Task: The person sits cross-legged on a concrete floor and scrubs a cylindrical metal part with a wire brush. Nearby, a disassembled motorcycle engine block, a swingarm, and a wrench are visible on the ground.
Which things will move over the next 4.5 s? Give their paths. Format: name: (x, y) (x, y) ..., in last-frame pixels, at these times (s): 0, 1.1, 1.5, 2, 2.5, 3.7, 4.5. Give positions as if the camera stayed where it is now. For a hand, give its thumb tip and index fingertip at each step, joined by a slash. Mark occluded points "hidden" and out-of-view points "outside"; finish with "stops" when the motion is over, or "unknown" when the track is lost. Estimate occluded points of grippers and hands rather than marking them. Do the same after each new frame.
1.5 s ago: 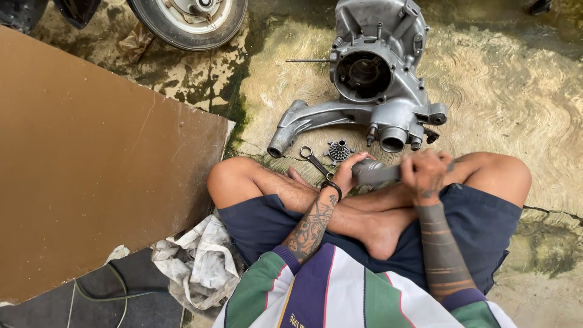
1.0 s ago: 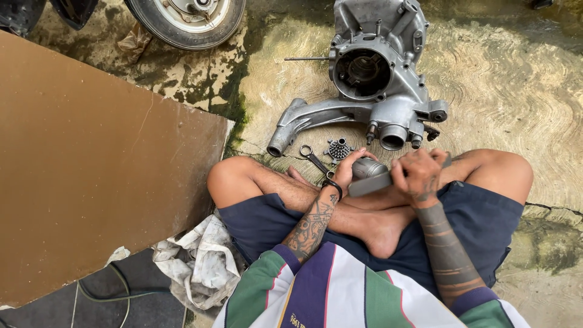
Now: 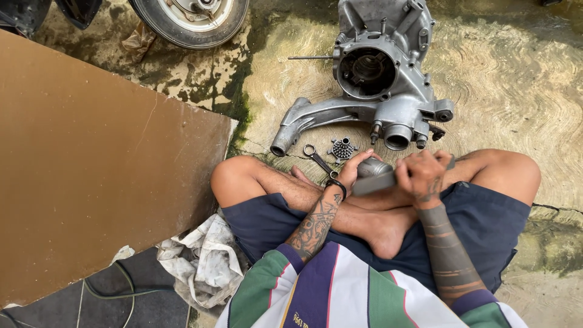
flat grey abrasive file: (401, 176) (407, 172) (401, 180) (417, 165) (403, 177) (405, 177) (407, 169)
right hand: (398, 159)/(403, 172) (410, 154)/(414, 168) (394, 165)/(403, 178) (423, 148)/(423, 165) (400, 159)/(406, 175) (402, 158)/(408, 173) (411, 150)/(413, 166)

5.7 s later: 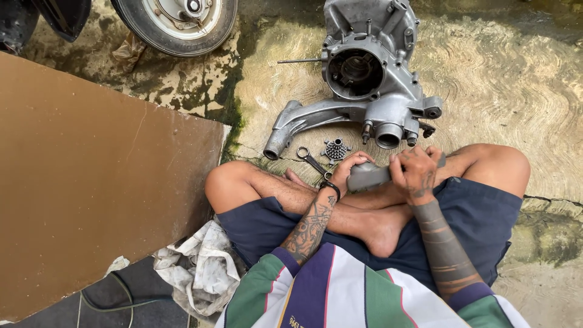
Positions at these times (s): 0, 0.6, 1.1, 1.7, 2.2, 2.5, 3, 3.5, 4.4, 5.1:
flat grey abrasive file: (394, 172) (392, 174) (402, 165) (408, 160) (398, 168) (398, 169) (394, 173) (406, 161) (406, 163) (397, 170)
left hand: (365, 161)/(376, 161) (366, 163)/(377, 164) (360, 157)/(374, 156) (357, 155)/(364, 153) (360, 156)/(371, 155) stops
right hand: (392, 154)/(398, 171) (388, 156)/(396, 173) (402, 147)/(406, 160) (410, 140)/(411, 157) (398, 148)/(401, 163) (398, 149)/(402, 163) (389, 154)/(396, 169) (408, 145)/(410, 160) (408, 145)/(411, 159) (391, 152)/(401, 167)

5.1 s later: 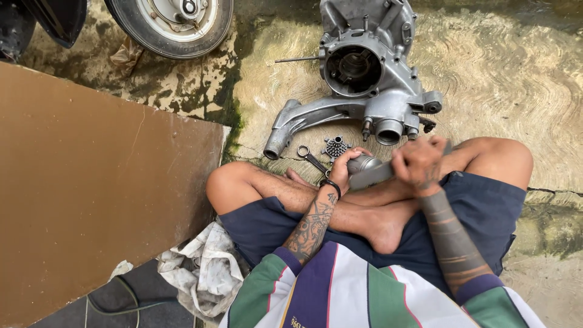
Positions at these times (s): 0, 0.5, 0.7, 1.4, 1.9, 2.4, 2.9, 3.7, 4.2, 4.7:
flat grey abrasive file: (398, 167) (401, 163) (395, 171) (395, 168) (401, 165) (404, 161) (392, 172) (407, 158) (396, 168) (398, 167)
right hand: (392, 149)/(402, 164) (402, 144)/(405, 158) (390, 153)/(398, 169) (392, 149)/(399, 164) (399, 145)/(405, 161) (407, 142)/(409, 159) (384, 157)/(395, 171) (408, 140)/(411, 156) (394, 149)/(398, 165) (395, 147)/(402, 164)

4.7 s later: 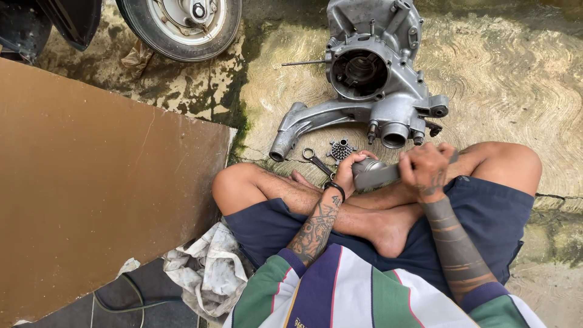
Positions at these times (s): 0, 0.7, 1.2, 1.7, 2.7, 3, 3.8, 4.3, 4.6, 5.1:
flat grey abrasive file: (404, 170) (399, 173) (404, 172) (414, 163) (408, 167) (408, 168) (409, 161) (400, 173) (398, 175) (412, 165)
right hand: (400, 151)/(407, 167) (395, 156)/(403, 170) (397, 154)/(408, 169) (416, 146)/(418, 163) (405, 148)/(412, 164) (404, 148)/(410, 164) (409, 143)/(412, 160) (394, 158)/(403, 172) (392, 158)/(401, 173) (410, 146)/(417, 163)

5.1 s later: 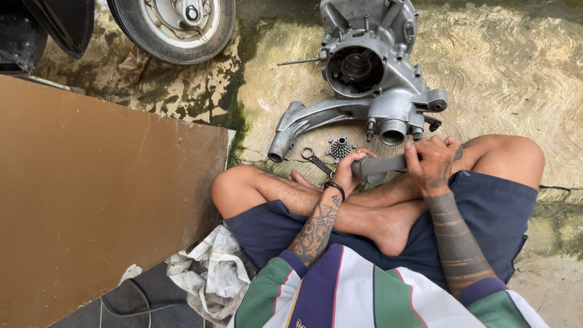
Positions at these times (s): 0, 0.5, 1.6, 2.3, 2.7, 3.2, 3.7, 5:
flat grey abrasive file: (409, 161) (395, 171) (412, 157) (396, 170) (397, 170) (404, 157) stops
right hand: (407, 143)/(414, 160) (390, 152)/(398, 168) (407, 143)/(414, 159) (392, 153)/(399, 166) (391, 152)/(399, 168) (402, 143)/(406, 157) (402, 141)/(406, 157) (406, 139)/(409, 155)

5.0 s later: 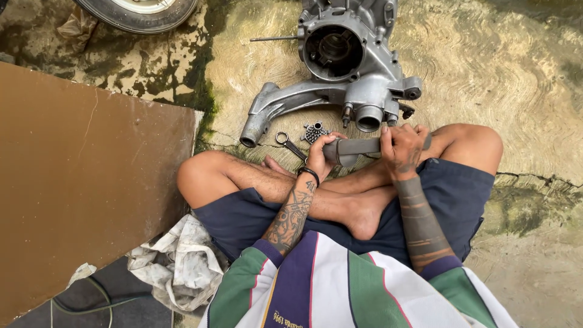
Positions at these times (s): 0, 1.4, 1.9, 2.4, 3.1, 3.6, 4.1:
flat grey abrasive file: (383, 145) (373, 158) (387, 144) (374, 158) (385, 145) (371, 160) (385, 148)
right hand: (385, 128)/(387, 144) (369, 141)/(377, 155) (389, 125)/(391, 143) (370, 141)/(377, 155) (388, 128)/(390, 146) (367, 141)/(371, 155) (385, 130)/(387, 146)

